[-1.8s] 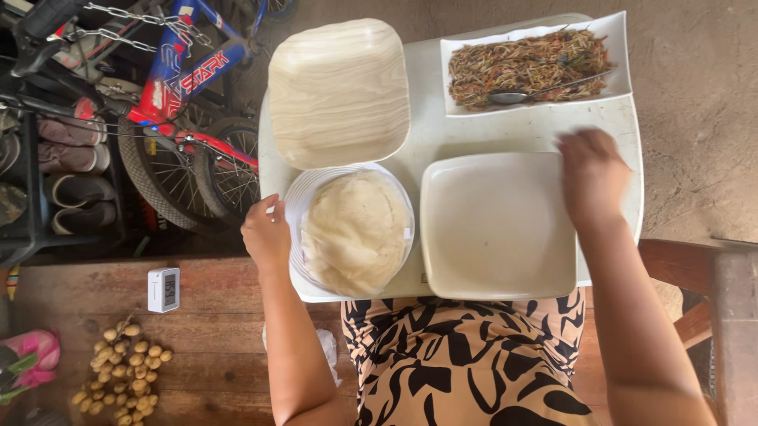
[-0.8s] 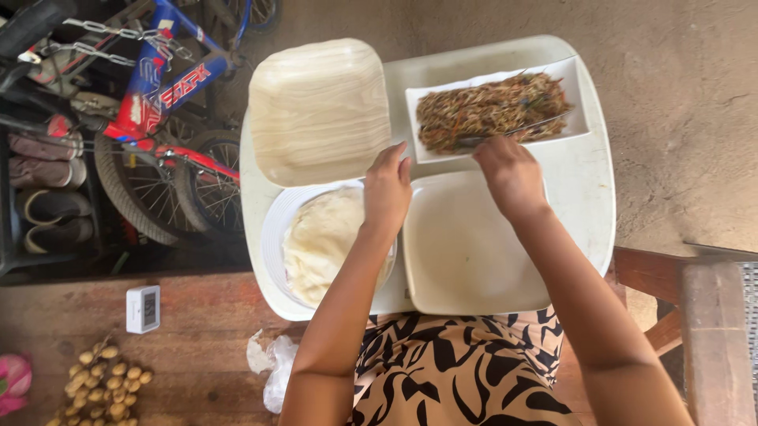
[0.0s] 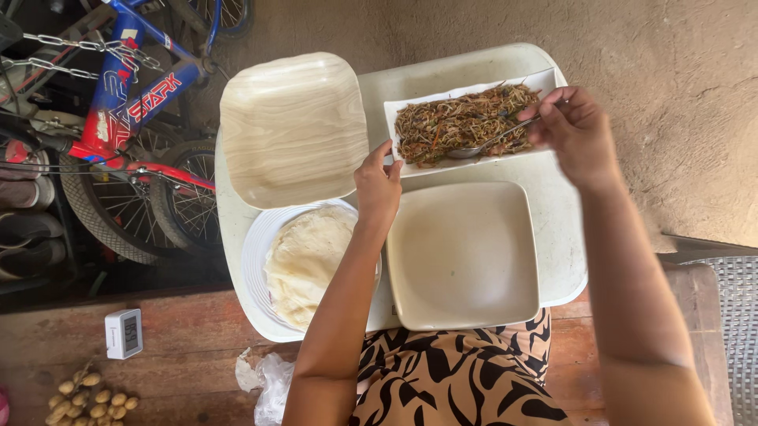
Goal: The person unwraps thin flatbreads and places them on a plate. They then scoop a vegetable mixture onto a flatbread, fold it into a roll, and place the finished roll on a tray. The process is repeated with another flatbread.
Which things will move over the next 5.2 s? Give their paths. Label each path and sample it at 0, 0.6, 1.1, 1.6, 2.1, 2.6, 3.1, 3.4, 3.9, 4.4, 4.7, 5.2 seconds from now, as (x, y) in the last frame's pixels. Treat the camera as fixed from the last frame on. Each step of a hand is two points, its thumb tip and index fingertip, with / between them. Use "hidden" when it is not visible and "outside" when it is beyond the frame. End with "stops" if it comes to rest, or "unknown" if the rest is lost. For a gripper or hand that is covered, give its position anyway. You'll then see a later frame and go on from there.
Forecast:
metal spoon: (502, 134) (517, 122) (486, 160) (539, 133) (527, 138) stops
thin round flatbread wrapper: (307, 263) (307, 263) (307, 263) (307, 263) (307, 263) (320, 263) (258, 234) (377, 235) (452, 219) (454, 231) (449, 235) (444, 246)
left hand: (401, 162)/(390, 140) (399, 160)/(392, 139) (399, 160)/(392, 139) (402, 160)/(396, 138) (302, 238)/(296, 226) (300, 262)/(292, 259) (220, 238)/(234, 228) (356, 234)/(377, 215) (417, 234)/(413, 225) (417, 227)/(415, 223) (415, 234)/(403, 207) (417, 230)/(416, 208)
right hand: (545, 105)/(540, 103) (524, 148)/(517, 134) (499, 191)/(490, 191) (597, 131)/(586, 136) (579, 154)/(611, 143) (354, 261)/(341, 233) (347, 278)/(340, 242) (384, 242)/(383, 197) (481, 222)/(482, 205) (484, 234)/(494, 211) (483, 231)/(502, 197) (434, 230)/(441, 218)

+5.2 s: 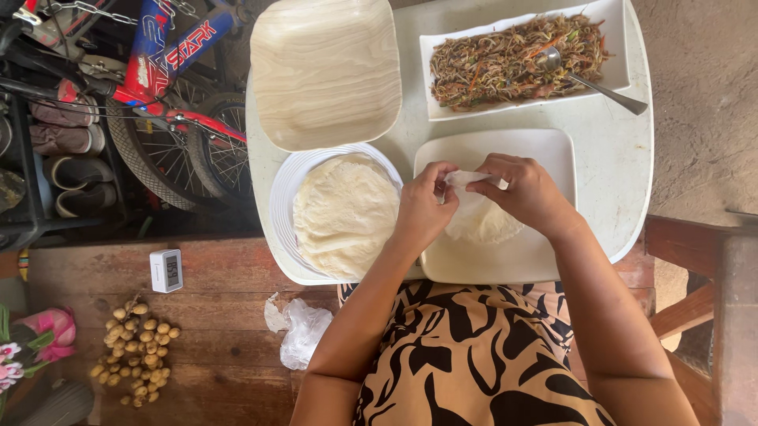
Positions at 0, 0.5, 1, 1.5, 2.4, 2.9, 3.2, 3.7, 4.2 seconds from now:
metal spoon: (590, 83) (590, 83) (590, 83) (590, 83) (590, 83) (590, 83) (595, 83) (641, 44) (614, 57)
left hand: (453, 190)/(454, 166) (463, 188)/(457, 179) (457, 176)/(458, 152) (457, 185)/(459, 154) (467, 163)/(470, 149) (473, 158)/(475, 148) (472, 157)/(473, 138) (448, 131)/(447, 117) (447, 137)/(444, 117)
right hand: (471, 189)/(480, 177) (486, 187)/(492, 175) (493, 211)/(504, 199) (509, 216)/(522, 193) (493, 166)/(493, 156) (625, 112)/(695, 91) (645, 93)/(640, 86) (704, 74)/(676, 61) (689, 34)/(669, 33)

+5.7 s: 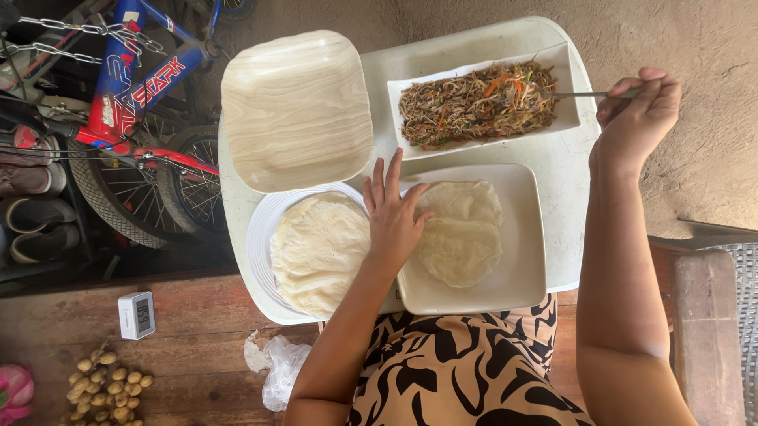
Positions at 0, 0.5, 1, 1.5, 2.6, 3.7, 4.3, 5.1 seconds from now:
metal spoon: (568, 95) (578, 81) (530, 214) (507, 240) (518, 240) (527, 239) (511, 244) (525, 256)
spoonful of vegetable filling: (519, 90) (524, 78) (478, 226) (460, 247) stops
left hand: (433, 217)/(427, 189) (435, 242)/(434, 198) (431, 239)/(433, 200) (424, 242)/(430, 204) (436, 250)/(438, 232) (441, 256)/(444, 238) stops
right hand: (654, 76)/(640, 75) (684, 60)/(661, 64) (602, 178)/(589, 191) (555, 233)/(547, 233) (579, 249)/(571, 253) (588, 254)/(582, 258) (566, 257)/(556, 259) (608, 264)/(595, 266)

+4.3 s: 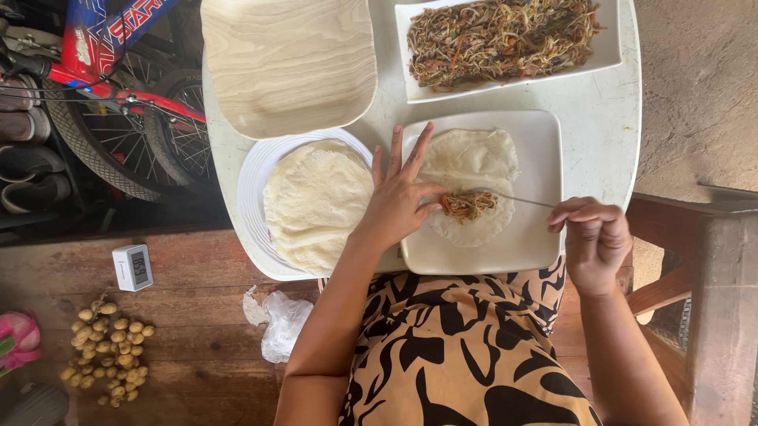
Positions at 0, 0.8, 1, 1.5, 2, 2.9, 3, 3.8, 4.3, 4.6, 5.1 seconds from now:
metal spoon: (523, 200) (538, 214) (519, 215) (530, 213) (519, 217) (523, 212) (511, 212) (522, 148) (551, 172) (541, 213) (557, 150)
spoonful of vegetable filling: (468, 205) (469, 206) (468, 204) (469, 203) (469, 205) (462, 206) (461, 208) (465, 160) (460, 157) (445, 164) (431, 165)
left hand: (441, 214)/(446, 197) (445, 218)/(447, 192) (447, 234)/(447, 200) (458, 226)/(447, 203) (457, 226)/(448, 199) (456, 224)/(443, 205) (453, 223)/(442, 208) (460, 184)/(442, 169) (437, 152)/(429, 157) (418, 180)/(409, 186) (412, 184)/(404, 179)
right hand: (583, 215)/(571, 218) (630, 223)/(614, 225) (589, 219)/(581, 223) (606, 218)/(593, 222) (595, 218)/(579, 222) (590, 216)/(575, 215) (579, 212)/(564, 210) (588, 159)/(571, 159) (648, 185)/(626, 184) (633, 203)/(613, 209) (643, 176)/(620, 179)

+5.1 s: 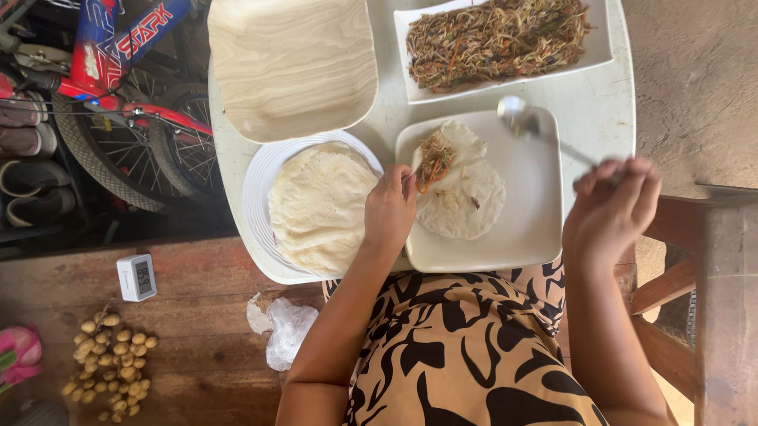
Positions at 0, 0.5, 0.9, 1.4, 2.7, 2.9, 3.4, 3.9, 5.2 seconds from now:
metal spoon: (557, 142) (576, 50) stops
thin round flatbread wrapper: (458, 181) (460, 181) (459, 182) (459, 182) (478, 174) (481, 173) (481, 166) (484, 169) (479, 190)
spoonful of vegetable filling: (434, 161) (439, 155) (437, 157) (438, 167) (477, 207) (481, 206) stops
left hand: (414, 178)/(407, 173) (424, 159)/(418, 142) (420, 152)/(418, 150) (418, 168)/(414, 164) (443, 228)/(445, 216) (446, 221)/(447, 214) (454, 187)/(456, 175) (462, 201)/(457, 197) (458, 206)/(456, 203)
right hand: (641, 167)/(618, 170) (632, 48)/(633, 45) (551, 151)/(568, 151) (495, 204)/(505, 202) (504, 226)/(504, 216) (505, 228)/(509, 224) (511, 204)/(513, 200) (509, 201)/(508, 190) (501, 194)/(500, 183)

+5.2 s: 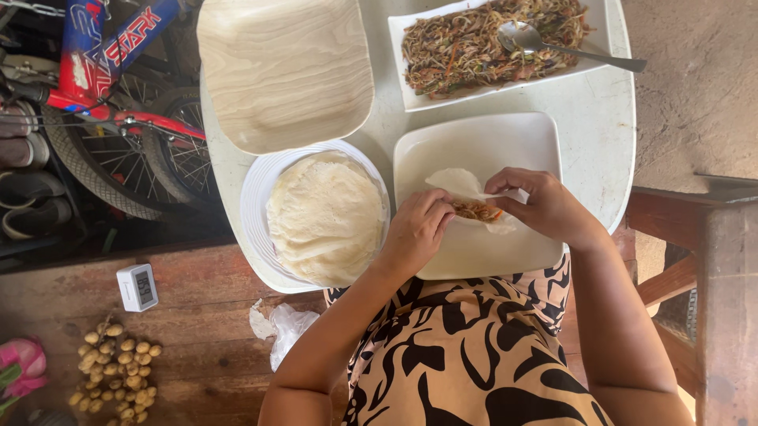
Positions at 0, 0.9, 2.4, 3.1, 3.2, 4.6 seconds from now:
thin round flatbread wrapper: (471, 199) (473, 173) (470, 180) (460, 181) stops
left hand: (451, 217)/(449, 213) (456, 202)/(454, 198) (475, 221)/(488, 205) (479, 220)/(484, 210) (479, 219)/(482, 213) (437, 214)/(428, 216)
right hand: (494, 203)/(492, 191) (482, 218)/(475, 200) (502, 214)/(523, 199) (492, 217)/(493, 211) (492, 219)/(492, 210) (483, 239)/(459, 215)

